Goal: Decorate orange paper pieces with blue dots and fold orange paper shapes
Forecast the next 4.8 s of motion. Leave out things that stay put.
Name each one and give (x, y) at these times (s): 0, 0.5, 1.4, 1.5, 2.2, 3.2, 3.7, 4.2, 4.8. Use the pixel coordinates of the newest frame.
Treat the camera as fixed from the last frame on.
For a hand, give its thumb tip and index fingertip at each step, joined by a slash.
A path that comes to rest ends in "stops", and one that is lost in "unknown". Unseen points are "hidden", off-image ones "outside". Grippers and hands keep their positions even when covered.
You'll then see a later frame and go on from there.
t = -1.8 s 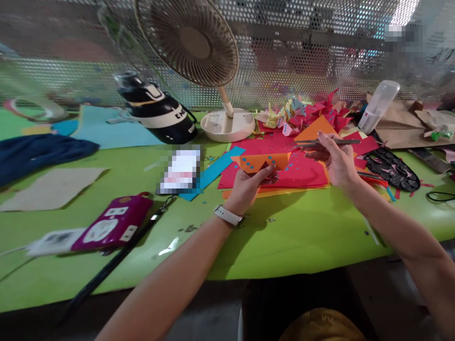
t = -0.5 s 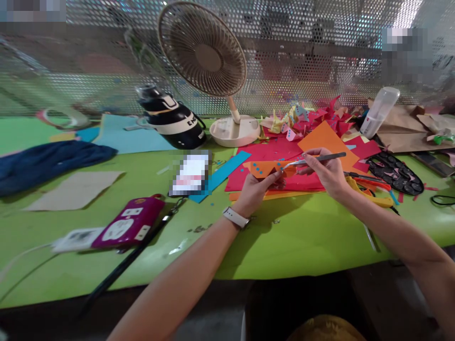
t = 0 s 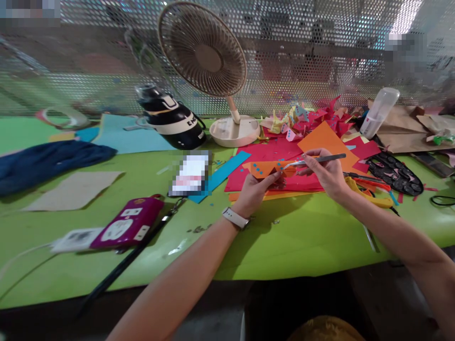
metal tweezers: (316, 161) (318, 160) (325, 153) (328, 152) (328, 207) (323, 215) stops
yellow hot glue gun: (370, 193) (370, 193) (370, 193) (370, 193) (370, 193) (370, 193) (315, 172) (313, 179) (313, 180)
left hand: (283, 174)/(280, 174) (282, 174)/(280, 175) (280, 172)/(278, 173) (281, 172)/(278, 173) (283, 173)/(277, 170) (279, 169)/(276, 165) (279, 169)/(277, 168) (283, 175)/(280, 172) (285, 175)/(281, 173)
right hand: (303, 155)/(305, 156) (304, 155)/(306, 156) (313, 145)/(314, 151) (316, 143)/(316, 149) (323, 204)/(312, 204) (371, 202)/(362, 190) (316, 185)/(320, 182) (308, 188)/(310, 188) (306, 191)/(307, 188)

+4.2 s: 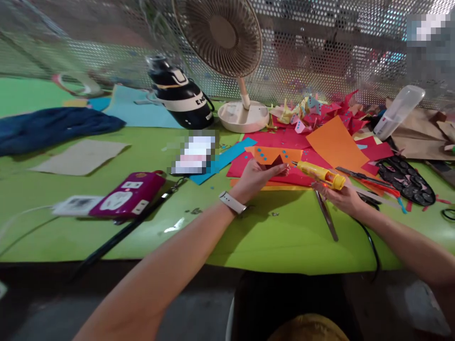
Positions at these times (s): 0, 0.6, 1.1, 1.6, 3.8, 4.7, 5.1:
right hand: (313, 184)/(314, 184) (311, 186)/(311, 184) (311, 186)/(312, 185) (311, 186)/(315, 187) (311, 186)/(310, 185) (310, 186)/(309, 184) (320, 180)/(326, 180)

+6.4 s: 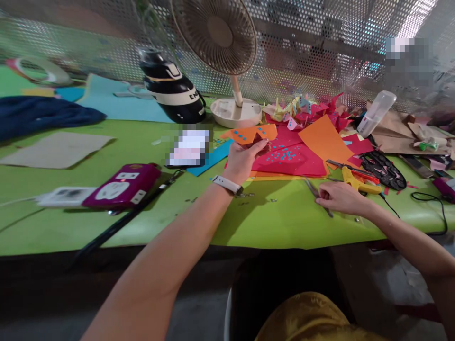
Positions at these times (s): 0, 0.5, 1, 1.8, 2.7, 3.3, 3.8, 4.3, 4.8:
folded orange paper with blue dots: (252, 134) (252, 133) (253, 135) (255, 137) (256, 138) (257, 138) (256, 138) (267, 145) (273, 150)
metal tweezers: (318, 197) (318, 172) (301, 174) (305, 142) (297, 144) (296, 143) (296, 143) (317, 138) (318, 143)
left hand: (268, 141)/(264, 138) (268, 140)/(265, 137) (269, 141)/(267, 139) (271, 143)/(267, 140) (274, 144)/(270, 143) (275, 144)/(271, 144) (275, 145)/(271, 144) (284, 153)/(279, 151) (289, 158)/(284, 157)
right hand: (317, 200)/(323, 201) (323, 169)/(322, 160) (298, 172)/(298, 169) (295, 142)/(297, 146) (289, 146)/(288, 150) (288, 146)/(287, 150) (288, 144)/(289, 149) (308, 135)/(307, 140) (307, 140)/(305, 145)

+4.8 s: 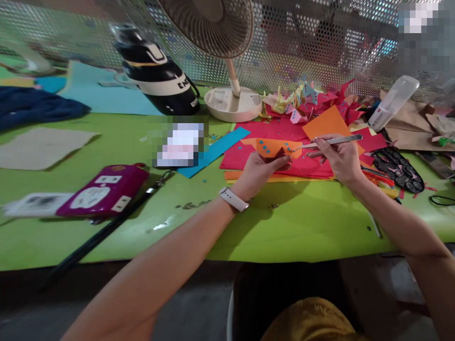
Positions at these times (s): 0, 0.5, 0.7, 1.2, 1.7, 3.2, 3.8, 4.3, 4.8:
folded orange paper with blue dots: (276, 148) (276, 148) (276, 148) (277, 147) (278, 148) (285, 152) (286, 154) (334, 107) (355, 121)
metal tweezers: (331, 143) (328, 146) (330, 144) (329, 143) (330, 142) (333, 149) (332, 149) (369, 127) (380, 119)
left hand: (293, 158)/(288, 155) (294, 159)/(288, 157) (293, 159)/(288, 156) (293, 159)/(289, 155) (292, 160)/(289, 155) (294, 163)/(293, 160) (295, 164)/(297, 155) (284, 147)/(279, 154) (272, 139)/(269, 155)
right hand: (316, 138)/(313, 142) (312, 142)/(310, 146) (316, 140)/(314, 143) (319, 137)/(316, 141) (322, 136)/(317, 141) (307, 154)/(305, 138) (306, 156)/(303, 141) (347, 119)/(348, 107) (365, 123)/(363, 112)

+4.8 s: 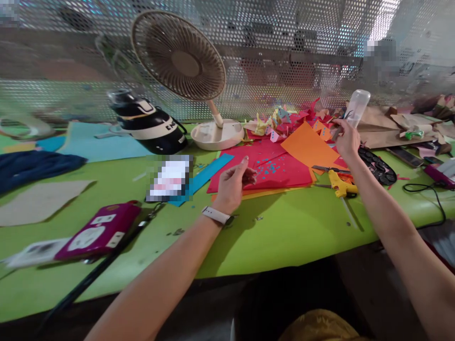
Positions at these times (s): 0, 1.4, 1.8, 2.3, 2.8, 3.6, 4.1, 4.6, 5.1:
folded orange paper with blue dots: (323, 131) (329, 147) stops
metal tweezers: (340, 126) (284, 161) (277, 162) stops
orange paper square: (309, 147) (309, 147) (309, 147) (309, 146) (305, 116) (283, 186) (278, 207) (286, 201) (284, 200)
left hand: (249, 159)/(250, 173) (246, 158)/(247, 169) (246, 157)/(248, 168) (246, 156)/(249, 168) (248, 158)/(249, 159) (256, 192)/(257, 190) (281, 196)/(282, 194) (288, 200)/(284, 205) (283, 197)/(278, 202)
right hand: (333, 131)/(330, 121) (287, 164)/(280, 163) (282, 161)/(276, 162) (313, 138)/(316, 129) (313, 114)/(311, 117) (313, 195)/(307, 197) (297, 212)/(299, 208) (293, 199)/(291, 180) (294, 238)/(284, 207)

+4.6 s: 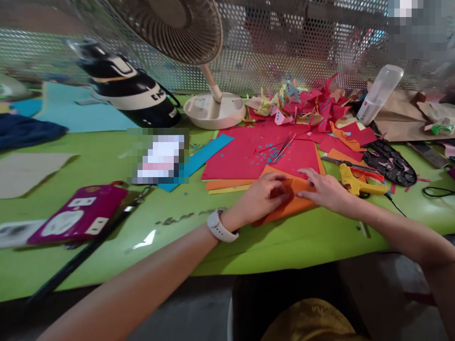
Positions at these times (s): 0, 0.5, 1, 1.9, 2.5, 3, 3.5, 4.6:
left hand: (293, 195)/(287, 199) (287, 191)/(281, 196) (282, 188)/(276, 193) (280, 187)/(275, 192) (282, 189)/(284, 183) (277, 205)/(291, 192) (275, 205)/(288, 193) (287, 209)/(294, 195)
right hand: (298, 193)/(297, 171) (297, 236)/(288, 201) (294, 243)/(285, 205) (291, 242)/(286, 203) (292, 241)/(287, 203) (291, 241)/(287, 204) (291, 251)/(291, 202) (290, 247)/(290, 201)

